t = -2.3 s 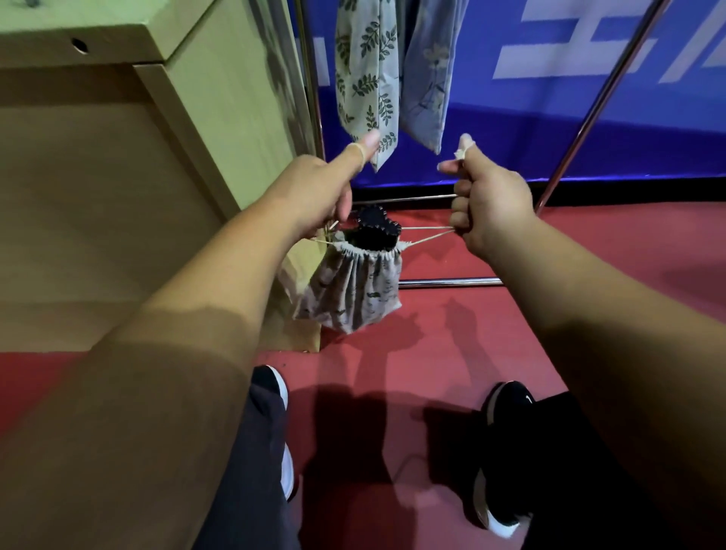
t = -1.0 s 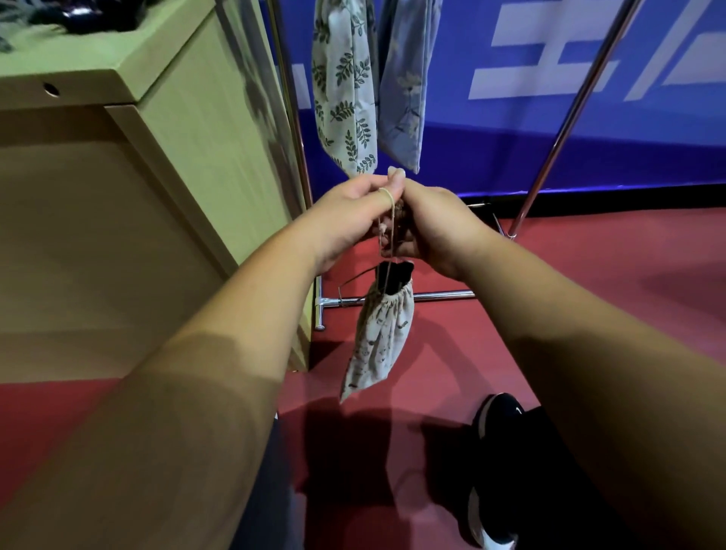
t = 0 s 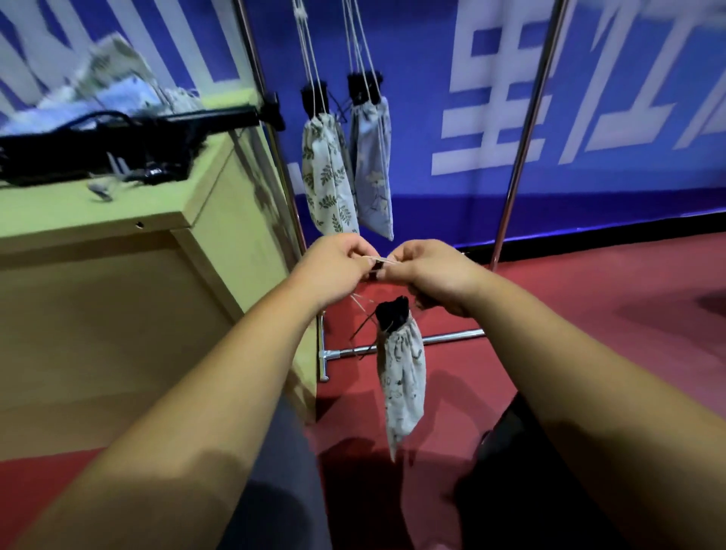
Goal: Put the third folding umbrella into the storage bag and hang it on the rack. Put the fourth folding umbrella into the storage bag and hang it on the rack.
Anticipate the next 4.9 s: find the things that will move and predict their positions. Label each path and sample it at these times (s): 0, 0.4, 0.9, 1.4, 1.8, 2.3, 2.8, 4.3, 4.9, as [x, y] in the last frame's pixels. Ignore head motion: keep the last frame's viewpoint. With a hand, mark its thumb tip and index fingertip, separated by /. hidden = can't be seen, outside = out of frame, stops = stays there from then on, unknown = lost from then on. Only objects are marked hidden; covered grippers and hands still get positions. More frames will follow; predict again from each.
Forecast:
beige patterned drawstring bag with black item inside: [403, 374] [408, 358] [453, 222] [417, 167] [403, 160] [406, 173] [401, 140] stops
light blue floral drawstring bag: [85, 108] [85, 108] [85, 108] [85, 108] [85, 108] [85, 108] [85, 108] [40, 127] [100, 43]
left hand: [374, 262]/[380, 261] [393, 172]/[393, 169] [435, 28]/[421, 36] outside outside outside [311, 56]/[320, 68] [90, 69]/[101, 100] [82, 39]/[88, 29]
right hand: [378, 275]/[391, 272] [406, 161]/[417, 161] [442, 11]/[445, 17] outside outside outside [382, 21]/[376, 43] [138, 73]/[134, 89] [154, 79]/[148, 92]

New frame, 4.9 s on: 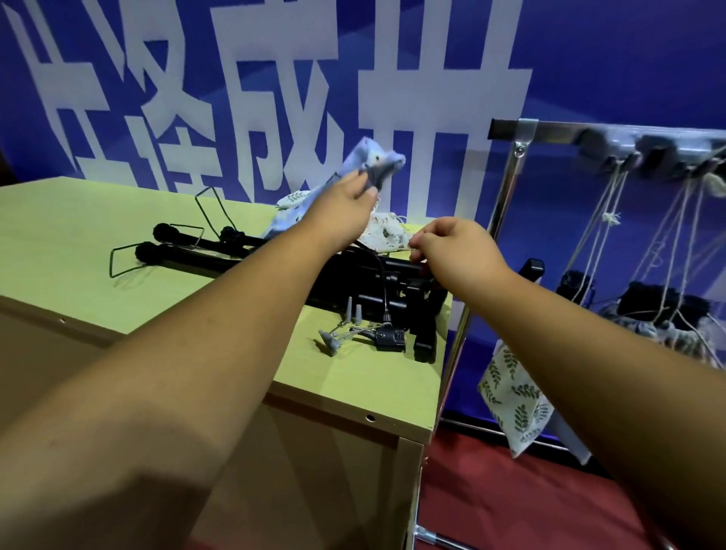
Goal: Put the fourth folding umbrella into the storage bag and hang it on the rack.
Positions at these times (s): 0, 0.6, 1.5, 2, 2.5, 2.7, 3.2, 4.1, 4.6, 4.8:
light blue floral drawstring bag: [357, 170] [485, 75] [512, 387] [426, 500] [446, 542] [398, 549] [329, 530] [348, 484] [346, 488] [346, 490]
left hand: [374, 188]/[376, 175] outside [635, 427]/[647, 440] [491, 481]/[474, 495] [332, 526]/[323, 524] [363, 529]/[319, 517] [339, 439]/[297, 463] [355, 359]/[335, 374] [351, 361]/[341, 359] [354, 366]/[357, 358]
right hand: [422, 237]/[410, 246] [484, 122]/[583, 88] [664, 445]/[672, 470] outside [514, 499]/[499, 495] [495, 488]/[479, 495] [400, 371]/[391, 388] [400, 340]/[379, 315] [392, 351]/[356, 323] [378, 347]/[352, 337]

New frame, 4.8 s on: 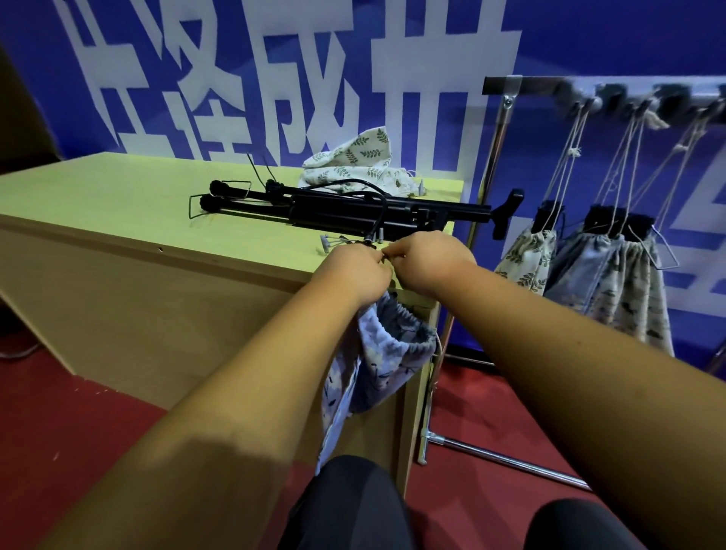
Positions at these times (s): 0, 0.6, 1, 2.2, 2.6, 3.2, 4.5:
light blue floral drawstring bag: [377, 357] [401, 405] [437, 436] [567, 510] [531, 510] [507, 526] [507, 526]
left hand: [382, 262]/[382, 263] [404, 295]/[411, 265] [424, 314]/[420, 301] [524, 412]/[521, 414] [490, 452]/[488, 457] [492, 432]/[481, 433] [357, 203]/[362, 214]
right hand: [397, 252]/[378, 249] [419, 272]/[413, 278] [438, 288]/[432, 304] [557, 448]/[544, 449] [530, 478]/[499, 447] [529, 462]/[501, 440] [416, 175]/[408, 184]

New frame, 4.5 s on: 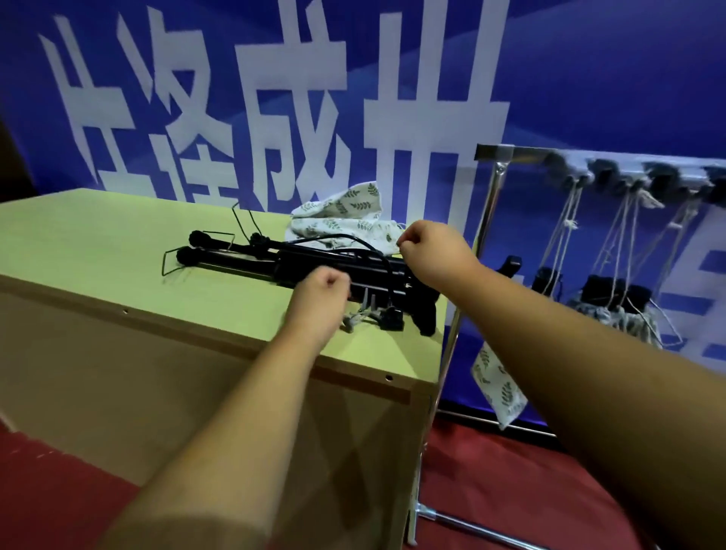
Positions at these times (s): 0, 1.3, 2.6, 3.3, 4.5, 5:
black umbrella-like hand pump with hose: [369, 261] [372, 249] [453, 172] [551, 316] [584, 502] [574, 485]
left hand: [348, 270]/[354, 282] [359, 262]/[351, 284] [364, 208]/[366, 237] [579, 243]/[549, 223] [541, 452]/[565, 448] [538, 456]/[561, 455]
right hand: [412, 243]/[403, 250] [376, 253]/[382, 250] [412, 140]/[417, 135] [556, 354]/[549, 264] [558, 493]/[559, 502] [549, 472]/[551, 482]

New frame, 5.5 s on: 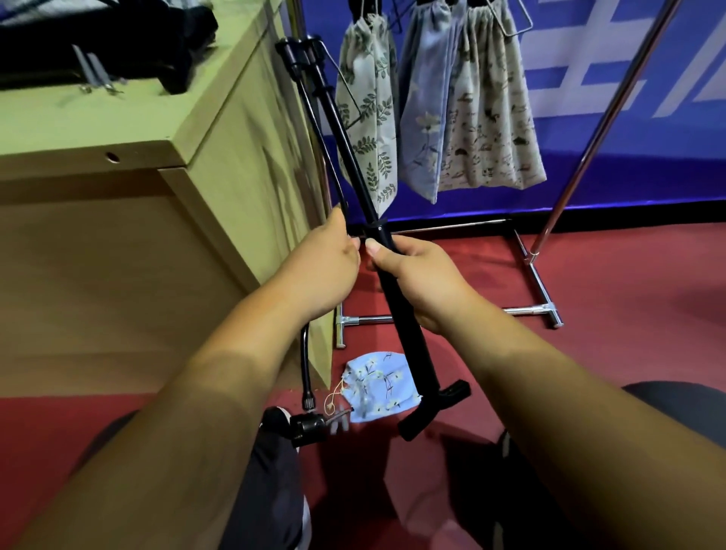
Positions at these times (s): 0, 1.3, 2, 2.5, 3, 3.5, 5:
black umbrella-like hand pump with hose: [383, 244] [422, 269] [440, 217] [468, 202] [481, 211] [481, 213] [497, 324]
left hand: [354, 237]/[353, 237] [399, 310]/[402, 324] [446, 296]/[438, 279] [428, 308]/[422, 300] [424, 300]/[423, 305] [437, 313]/[438, 307] [407, 355]/[408, 329]
right hand: [370, 246]/[362, 253] [412, 181]/[404, 207] [421, 190]/[422, 203] [451, 188]/[449, 196] [466, 195]/[468, 203] [460, 187]/[461, 199] [450, 345]/[442, 334]

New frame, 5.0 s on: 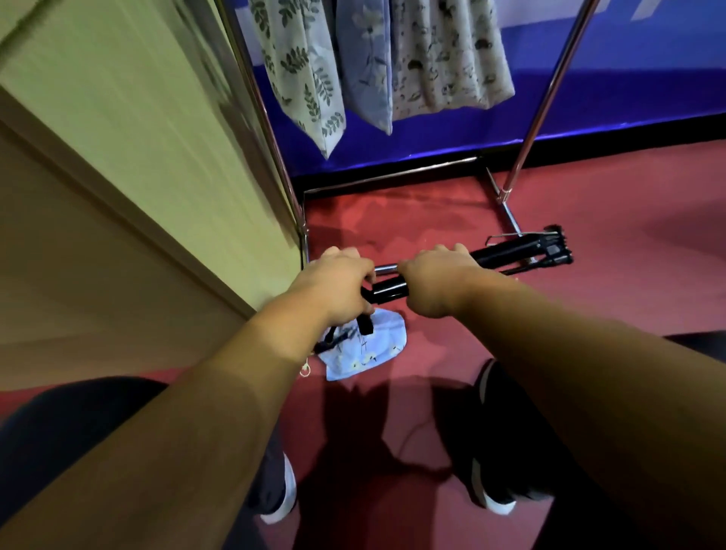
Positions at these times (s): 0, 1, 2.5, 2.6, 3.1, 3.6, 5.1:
light blue floral drawstring bag: [365, 346] [362, 333] [363, 300] [358, 291] [323, 279] [333, 273] [318, 250]
black umbrella-like hand pump with hose: [465, 263] [414, 314] [408, 262] [408, 258] [396, 249] [390, 244] [437, 269]
left hand: [370, 307]/[370, 279] [358, 352]/[353, 339] [318, 223]/[328, 214] [320, 212]/[326, 209] [324, 183]/[319, 195] [320, 174]/[316, 200] [291, 187]/[293, 185]
right hand: [416, 291]/[408, 281] [417, 329]/[418, 325] [363, 205]/[370, 207] [361, 202]/[369, 203] [339, 190]/[353, 193] [342, 189]/[349, 182] [380, 224]/[387, 219]

